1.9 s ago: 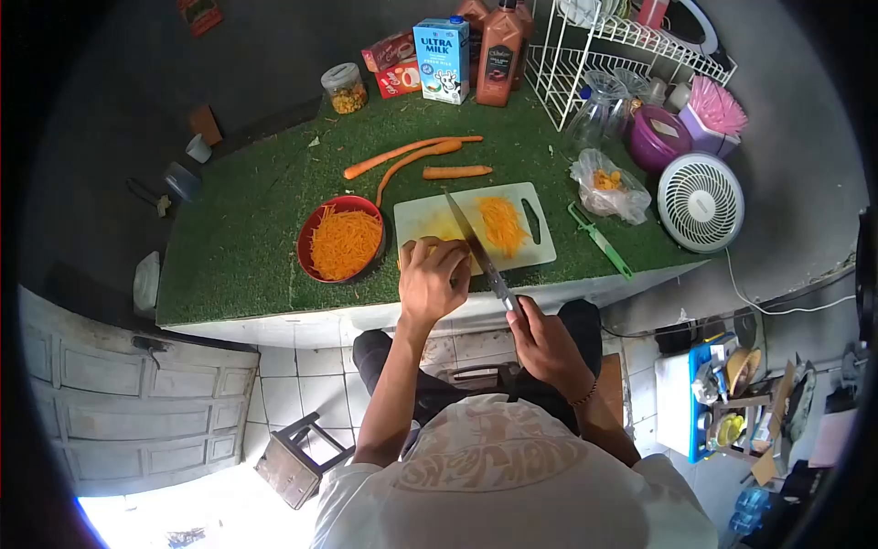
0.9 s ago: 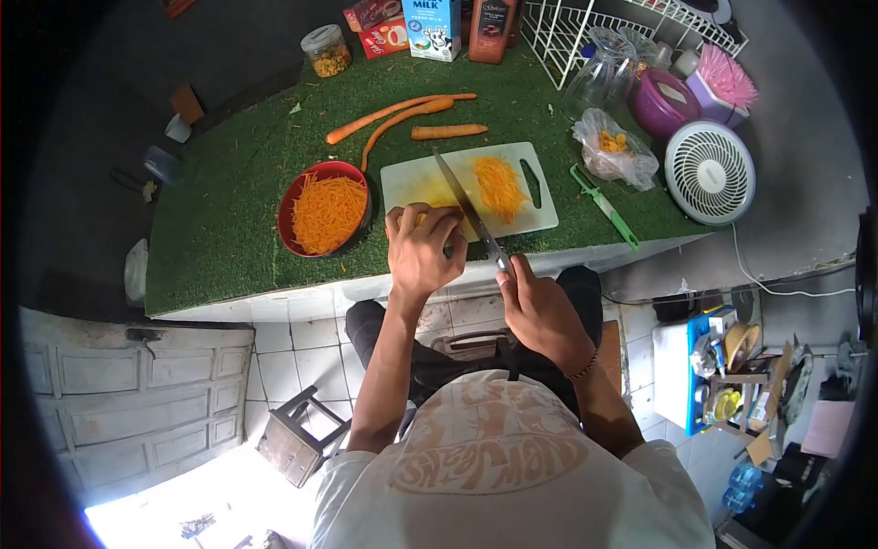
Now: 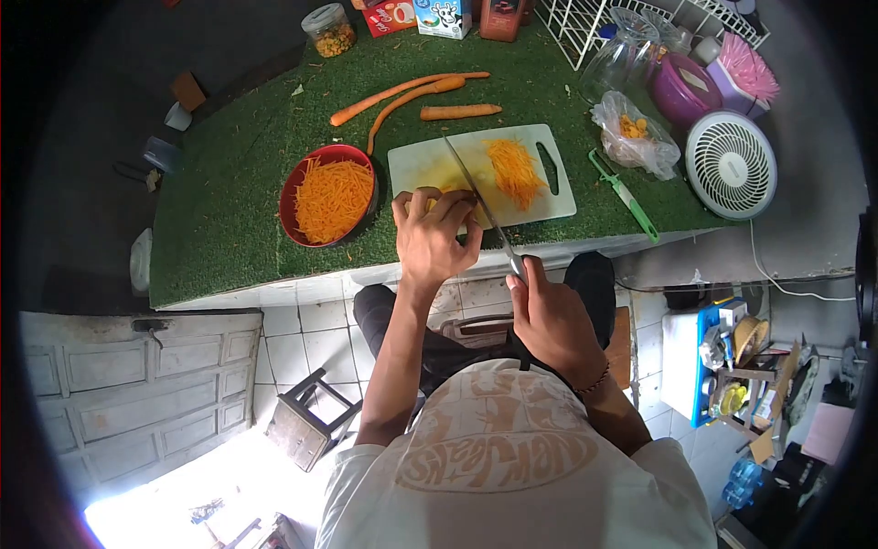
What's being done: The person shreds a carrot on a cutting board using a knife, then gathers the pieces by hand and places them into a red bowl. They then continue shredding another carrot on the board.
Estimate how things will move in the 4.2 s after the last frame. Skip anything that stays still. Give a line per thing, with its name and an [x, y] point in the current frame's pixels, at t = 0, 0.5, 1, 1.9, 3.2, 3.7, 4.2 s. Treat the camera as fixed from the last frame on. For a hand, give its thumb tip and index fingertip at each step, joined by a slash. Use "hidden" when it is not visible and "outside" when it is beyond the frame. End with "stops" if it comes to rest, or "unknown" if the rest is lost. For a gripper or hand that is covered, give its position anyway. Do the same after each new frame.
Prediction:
kitchen knife: [486, 209] [486, 194] [484, 201] [483, 199] [473, 185] [481, 192] [478, 193]
right hand: [510, 284]/[524, 272] [504, 242]/[515, 237] [501, 264]/[516, 252] [500, 253]/[512, 244] [486, 229]/[503, 228] [496, 240]/[511, 238] [490, 245]/[509, 239]

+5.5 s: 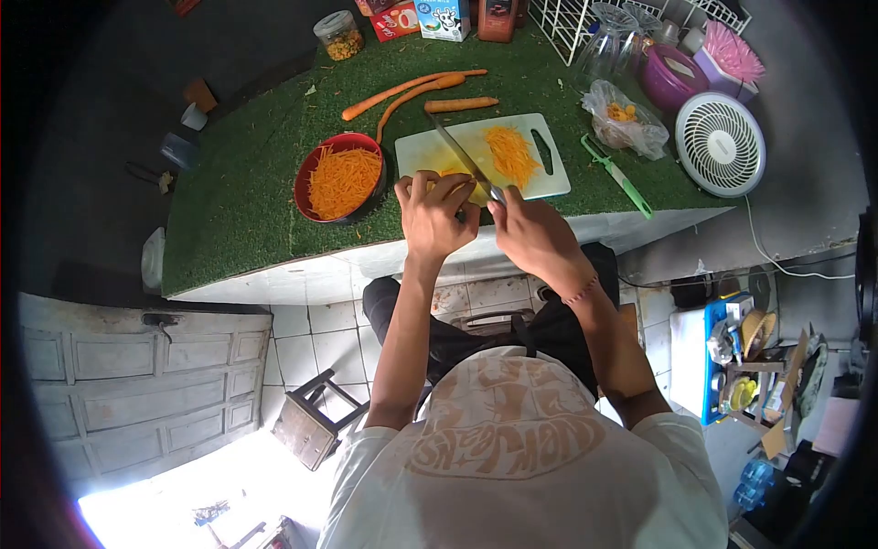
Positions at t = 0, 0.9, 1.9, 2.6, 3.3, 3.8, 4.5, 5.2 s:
kitchen knife: [476, 172] [506, 163] [505, 164] [499, 177] [488, 177] [485, 176] [487, 176] [481, 170]
left hand: [463, 201]/[470, 187] [441, 180]/[442, 166] [434, 172]/[437, 164] [468, 192]/[473, 185] [474, 197]/[476, 189] stops
right hand: [492, 206]/[510, 206] [518, 191]/[529, 207] [515, 199]/[528, 201] [516, 205]/[529, 219] [511, 214]/[527, 213] [509, 217]/[525, 216] [511, 225]/[516, 209] [497, 221]/[514, 206]

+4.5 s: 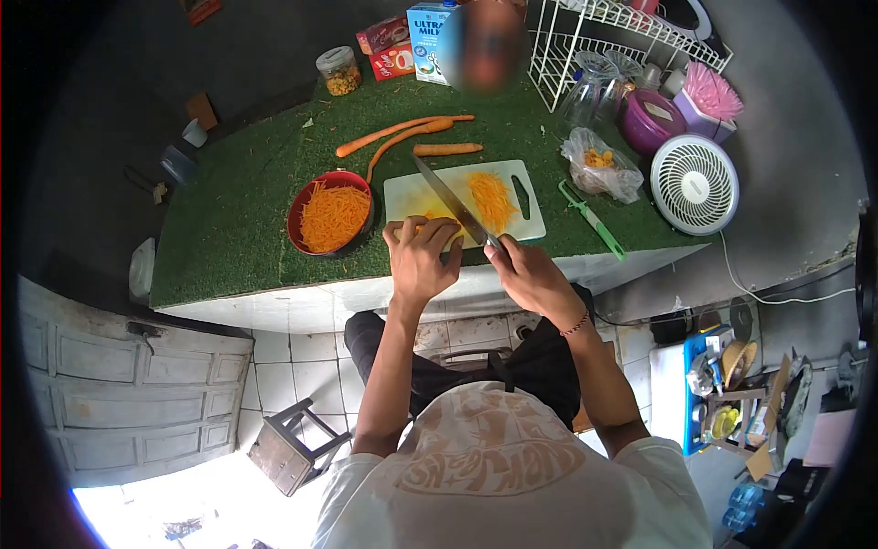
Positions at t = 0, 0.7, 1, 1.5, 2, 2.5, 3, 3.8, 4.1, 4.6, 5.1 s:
kitchen knife: [468, 220] [462, 214] [459, 217] [463, 218] [455, 204] [459, 217] [462, 205] [480, 199] [480, 202] [478, 202] [471, 219]
carrot piece being shredded: [438, 220] [435, 220] [434, 220] [433, 221] [433, 219] [433, 218] [433, 220] [427, 222] [428, 222] [456, 224] [448, 225]
left hand: [454, 240]/[455, 230] [452, 240]/[453, 232] [453, 240]/[453, 234] [452, 243]/[454, 235] [453, 243]/[455, 235] [451, 241]/[454, 235] [452, 243]/[452, 239] [422, 221]/[419, 216] [419, 220]/[415, 216] [452, 222]/[457, 220] [455, 241]/[457, 238]
right hand: [488, 266]/[493, 251] [475, 262]/[491, 249] [473, 250]/[493, 249] [476, 261]/[493, 253] [467, 236]/[485, 243] [478, 255]/[498, 253] [471, 239]/[489, 245] [489, 232]/[505, 241] [488, 234]/[504, 242] [489, 234]/[505, 241] [488, 250]/[508, 256]

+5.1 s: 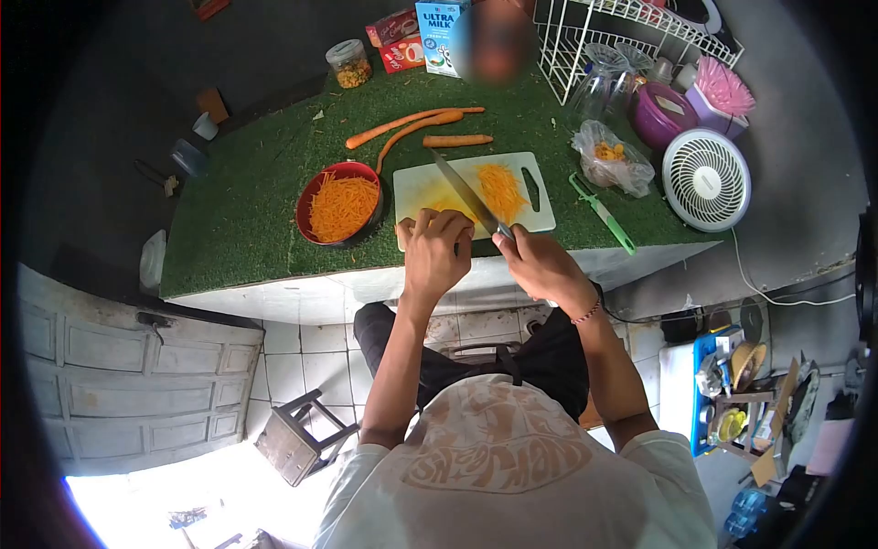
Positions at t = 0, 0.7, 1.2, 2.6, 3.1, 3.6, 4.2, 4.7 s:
carrot piece being shredded: [457, 216] [446, 216] [443, 214] stops
right hand: [497, 241]/[517, 248] [490, 249]/[509, 249] [481, 244]/[502, 249] [483, 241]/[503, 246] [479, 233]/[499, 236] [482, 240]/[503, 244] [482, 242]/[503, 245] [482, 223]/[499, 240]

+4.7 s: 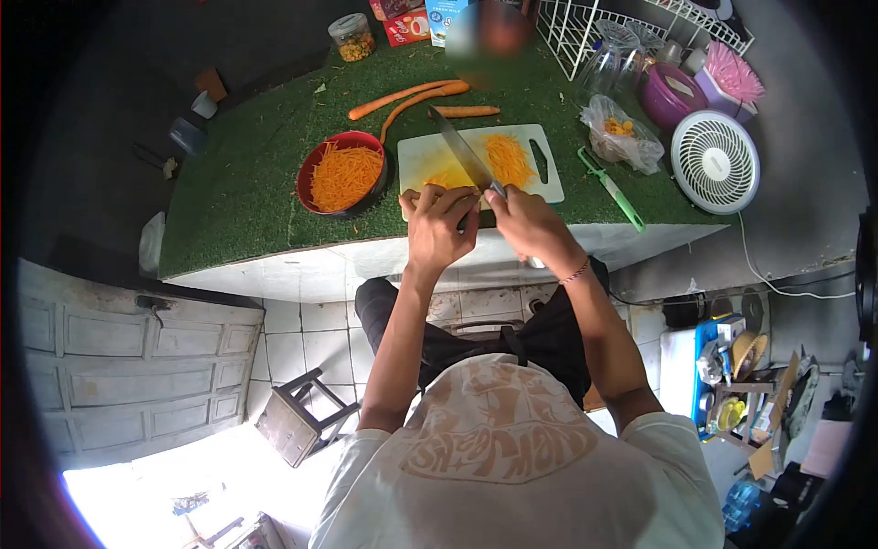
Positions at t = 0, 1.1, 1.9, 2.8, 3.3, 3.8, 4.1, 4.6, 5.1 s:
kitchen knife: [477, 169] [478, 177] [473, 179] [501, 163] [500, 170] [488, 176] [487, 179] [482, 176] [482, 172]
carrot piece being shredded: [444, 184] [444, 184] [439, 189] [448, 178] [469, 177] [448, 184] stops
left hand: [471, 208]/[476, 200] [469, 209]/[477, 198] [467, 210]/[468, 207] [439, 175]/[436, 170] [475, 185]/[479, 180] [477, 207]/[478, 196] stops
right hand: [490, 193]/[506, 211] [490, 212]/[511, 217] [486, 204]/[502, 223] [511, 192]/[523, 209] [513, 197]/[527, 210] [505, 205]/[521, 219] [502, 214]/[521, 218] [495, 209]/[514, 206] [504, 212]/[517, 208]

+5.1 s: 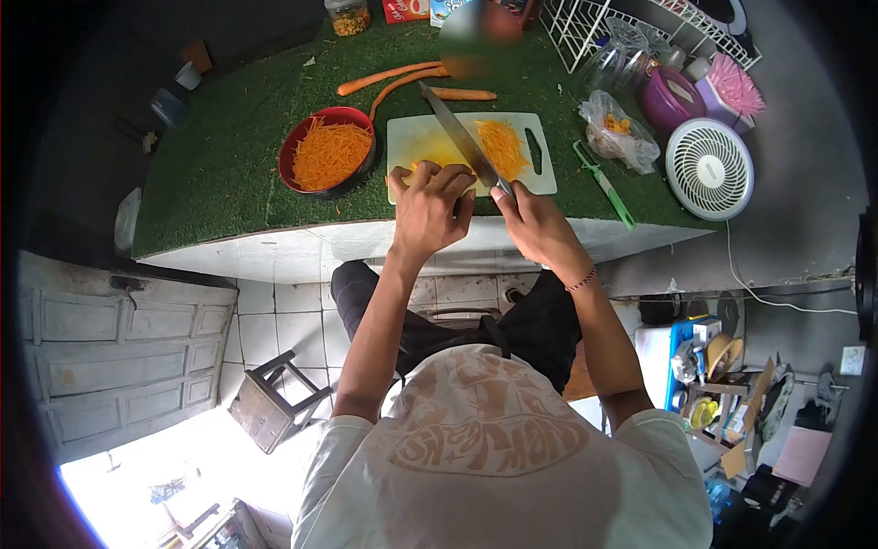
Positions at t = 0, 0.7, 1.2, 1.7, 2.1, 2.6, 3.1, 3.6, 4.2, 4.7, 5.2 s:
right hand: [496, 201]/[509, 198] [494, 205]/[512, 203] [488, 196]/[505, 196] [480, 186]/[498, 189] [491, 207]/[512, 207] [484, 201]/[498, 195] [488, 200]/[506, 204] [486, 199]/[499, 193] [486, 207]/[505, 210] [482, 201]/[504, 205] [494, 179]/[505, 201]

